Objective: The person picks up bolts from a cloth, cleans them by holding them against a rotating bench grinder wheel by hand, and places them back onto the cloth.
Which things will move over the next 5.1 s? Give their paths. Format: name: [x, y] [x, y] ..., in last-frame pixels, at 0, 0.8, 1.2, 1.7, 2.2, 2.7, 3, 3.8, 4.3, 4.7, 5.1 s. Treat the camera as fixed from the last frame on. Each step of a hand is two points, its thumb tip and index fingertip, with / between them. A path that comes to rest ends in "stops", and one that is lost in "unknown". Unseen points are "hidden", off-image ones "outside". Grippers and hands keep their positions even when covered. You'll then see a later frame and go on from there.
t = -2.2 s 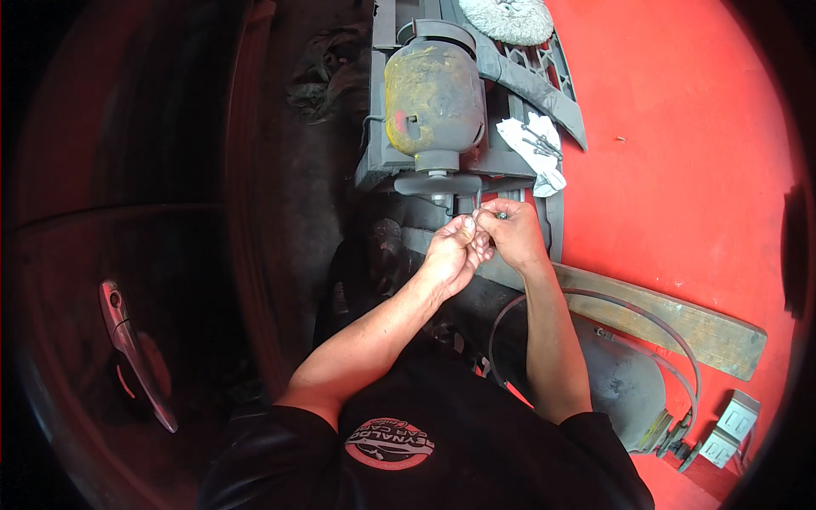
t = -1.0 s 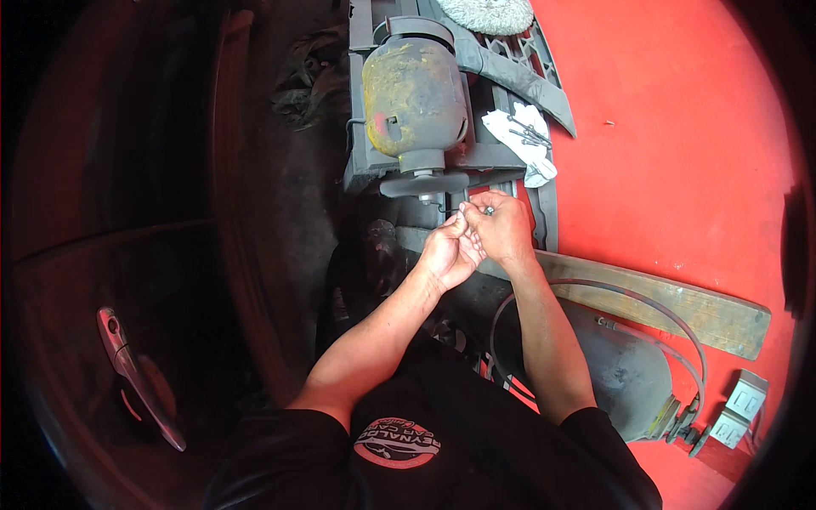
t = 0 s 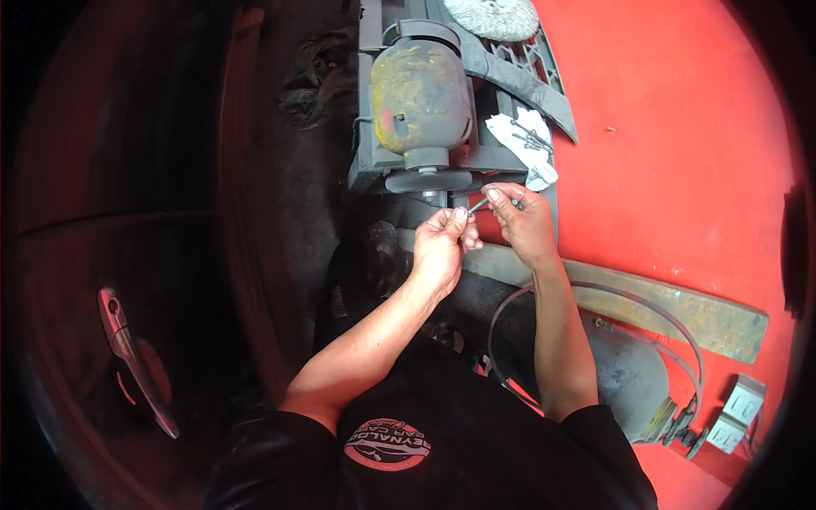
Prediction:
long steel bolt: [477, 207] [471, 185] [476, 186] [471, 186] [475, 180] [474, 193] [471, 182] [471, 190] [482, 191] [472, 190] [468, 187]
bunch of steel bolts: [516, 205] [504, 179] [510, 180] [507, 184] [510, 175] [507, 187] [505, 177] [504, 185] [519, 189] [498, 207] [493, 200]
left hand: [462, 208]/[469, 221] [460, 195]/[470, 201] [463, 196]/[473, 203] [459, 202]/[471, 208] [466, 193]/[479, 199] [466, 207]/[469, 215] [463, 195]/[468, 202] [464, 202]/[472, 210] [468, 201]/[475, 207] [465, 204]/[473, 217] [461, 196]/[469, 202]
right hand: [492, 196]/[488, 195] [480, 166]/[479, 171] [486, 167]/[486, 174] [483, 173]/[477, 174] [485, 161]/[482, 164] [485, 173]/[480, 179] [482, 164]/[478, 169] [481, 171]/[476, 174] [493, 174]/[491, 180] [483, 172]/[478, 179] [480, 166]/[478, 172]

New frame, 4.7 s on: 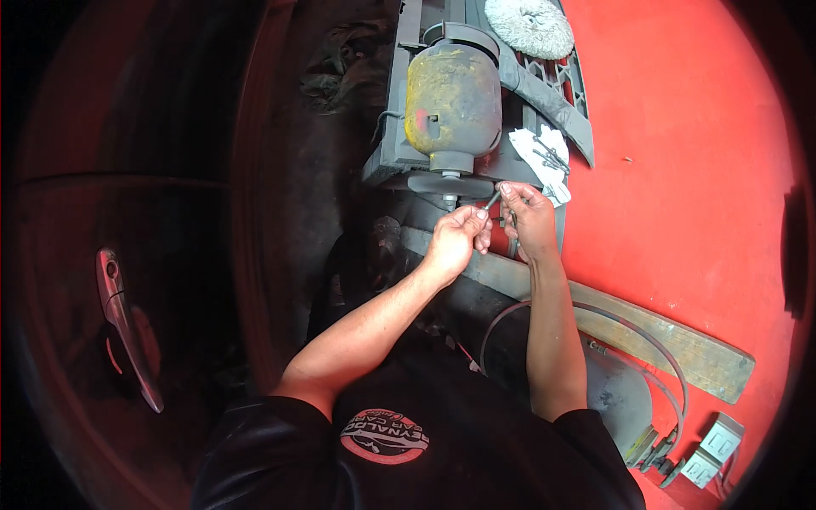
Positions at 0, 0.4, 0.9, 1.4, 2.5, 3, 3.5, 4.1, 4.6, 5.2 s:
long steel bolt: [492, 200] [488, 196] [492, 196] [509, 217] [607, 238] hidden hidden hidden hidden hidden
long steel bolt: hidden hidden hidden hidden hidden hidden hidden hidden [489, 269] [484, 215]
bunch of steel bolts: [515, 221] [511, 213] [515, 224] [530, 242] [494, 305] [467, 349] [518, 312] [495, 315] [495, 306] [502, 246]
left hand: [484, 212]/[490, 226] [480, 205]/[488, 212] [484, 209]/[487, 216] [493, 224]/[501, 233] [598, 246]/[587, 237] [566, 160]/[560, 153] [597, 274]/[605, 259] [480, 319]/[501, 311] [480, 273]/[476, 268] [480, 229]/[474, 246]
right hand: [505, 184]/[499, 190] [503, 178]/[500, 183] [506, 178]/[506, 188] [525, 202]/[515, 204] [508, 282]/[494, 284] [479, 335]/[470, 328] [541, 296]/[523, 288] [521, 276]/[480, 276] [509, 276]/[492, 271] [489, 222]/[483, 222]

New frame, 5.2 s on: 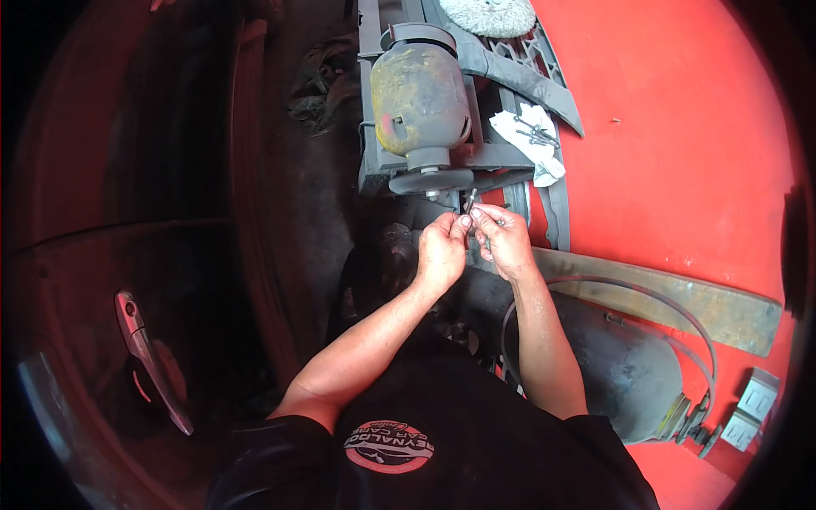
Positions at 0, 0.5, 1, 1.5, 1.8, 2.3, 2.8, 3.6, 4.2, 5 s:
long steel bolt: [469, 204] [471, 188] [472, 187] [473, 186] [474, 184] [474, 185] stops
bunch of steel bolts: [493, 231] [497, 209] [501, 203] [501, 204] [505, 213] [504, 200] [504, 200] [502, 204] stops
left hand: [468, 219]/[466, 237] [469, 201]/[468, 216] [471, 206]/[470, 216] [471, 206]/[462, 212] [474, 204]/[478, 217] [473, 202]/[480, 210] [469, 198]/[476, 205] [473, 210]/[473, 218] [468, 204]/[479, 211] [465, 199]/[479, 201]
right hand: [475, 210]/[470, 211] [474, 193]/[470, 199] [478, 194]/[474, 201] [479, 194]/[474, 198] [481, 193]/[475, 196] [474, 191]/[473, 195] [479, 194]/[476, 198] [478, 206]/[476, 210] [474, 197]/[472, 203] [472, 194]/[473, 199]

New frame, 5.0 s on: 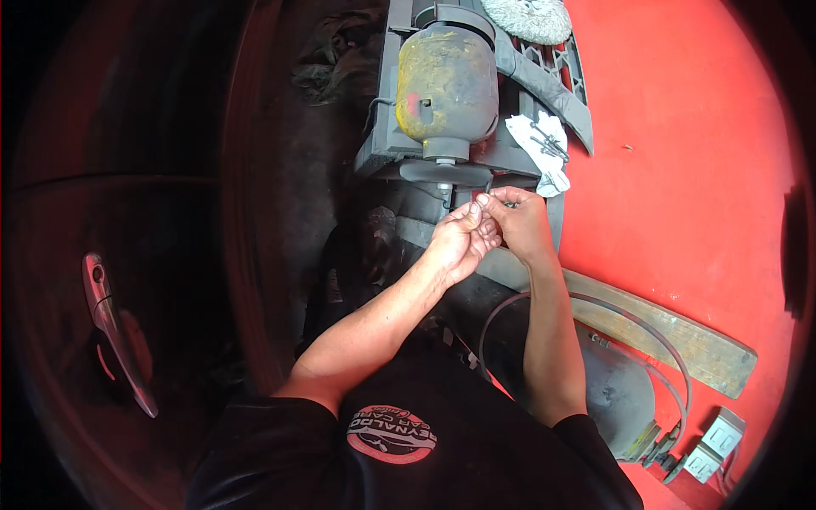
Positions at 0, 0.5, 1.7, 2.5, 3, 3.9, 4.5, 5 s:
bunch of steel bolts: [510, 207] [507, 208] [508, 211] [529, 200] [527, 187] [517, 215] [519, 205] [517, 211]
right hand: [486, 195]/[485, 199] [483, 200]/[485, 206] [485, 202]/[481, 210] [505, 182]/[499, 181] [503, 168]/[497, 168] [506, 183]/[495, 181] [511, 170]/[502, 167] [505, 179]/[496, 176]

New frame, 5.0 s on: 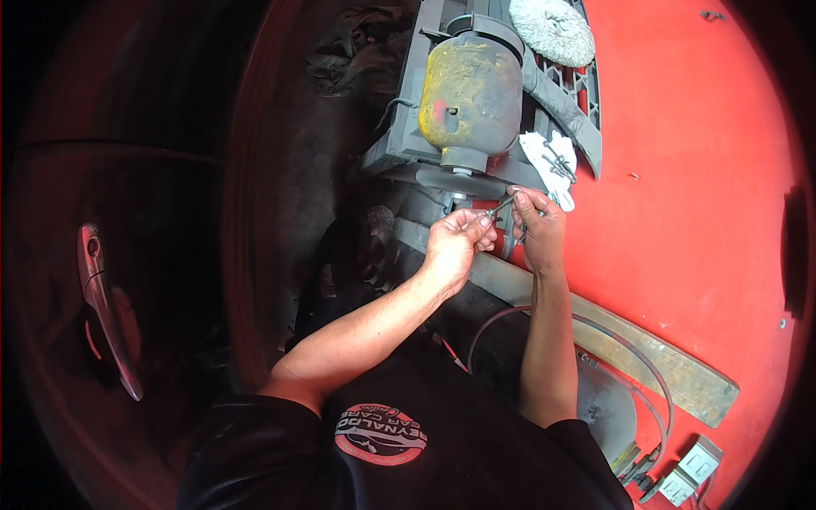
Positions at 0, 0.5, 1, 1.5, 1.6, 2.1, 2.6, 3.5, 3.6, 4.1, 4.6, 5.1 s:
bunch of steel bolts: [527, 228] [528, 221] [526, 229] [520, 221] hidden hidden hidden [532, 245] [530, 240] [521, 224] [524, 218] [525, 217]
left hand: [487, 217]/[491, 222] [489, 205]/[493, 210] [489, 216]/[491, 216] [490, 206]/[491, 210] [492, 212]/[494, 213] [489, 244]/[484, 254] [439, 237]/[435, 241] [500, 221]/[500, 227] [497, 215]/[499, 220] [485, 203]/[491, 210] [493, 204]/[501, 213] [495, 207]/[502, 218]
right hand: [519, 195]/[510, 191] [521, 188]/[514, 185] [517, 196]/[509, 190] [521, 184]/[513, 184] [526, 187]/[520, 184] [481, 230]/[476, 220] [431, 251]/[425, 245] [530, 212]/[527, 204] [527, 201]/[522, 196] [514, 187]/[511, 186] [518, 177]/[516, 184] [516, 177]/[516, 185]

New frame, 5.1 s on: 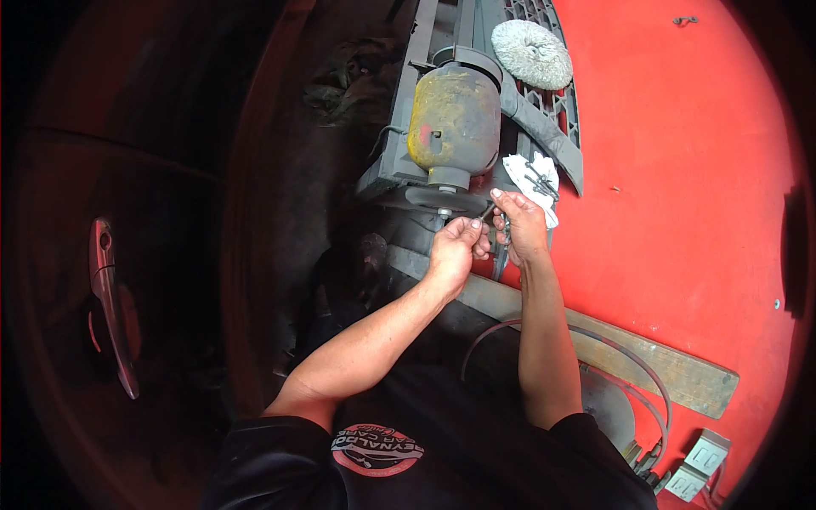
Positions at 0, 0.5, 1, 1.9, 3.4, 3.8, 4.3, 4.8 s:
long steel bolt: hidden hidden hidden hidden hidden hidden [481, 253] [480, 225]
bunch of steel bolts: [506, 228] [510, 238] [504, 237] [502, 323] [473, 322] [460, 324] [492, 281] [499, 255]
left hand: [479, 221]/[485, 230] [473, 223]/[481, 232] [471, 225]/[479, 230] [571, 245]/[564, 240] [454, 327]/[469, 305] [445, 319]/[450, 309] [464, 254]/[463, 255] [466, 230]/[465, 232]
right hand: [496, 192]/[497, 200] [500, 202]/[495, 204] [493, 193]/[493, 205] [520, 303]/[509, 298] [489, 299]/[473, 285] [477, 298]/[452, 294] [503, 251]/[494, 246] [498, 221]/[495, 214]

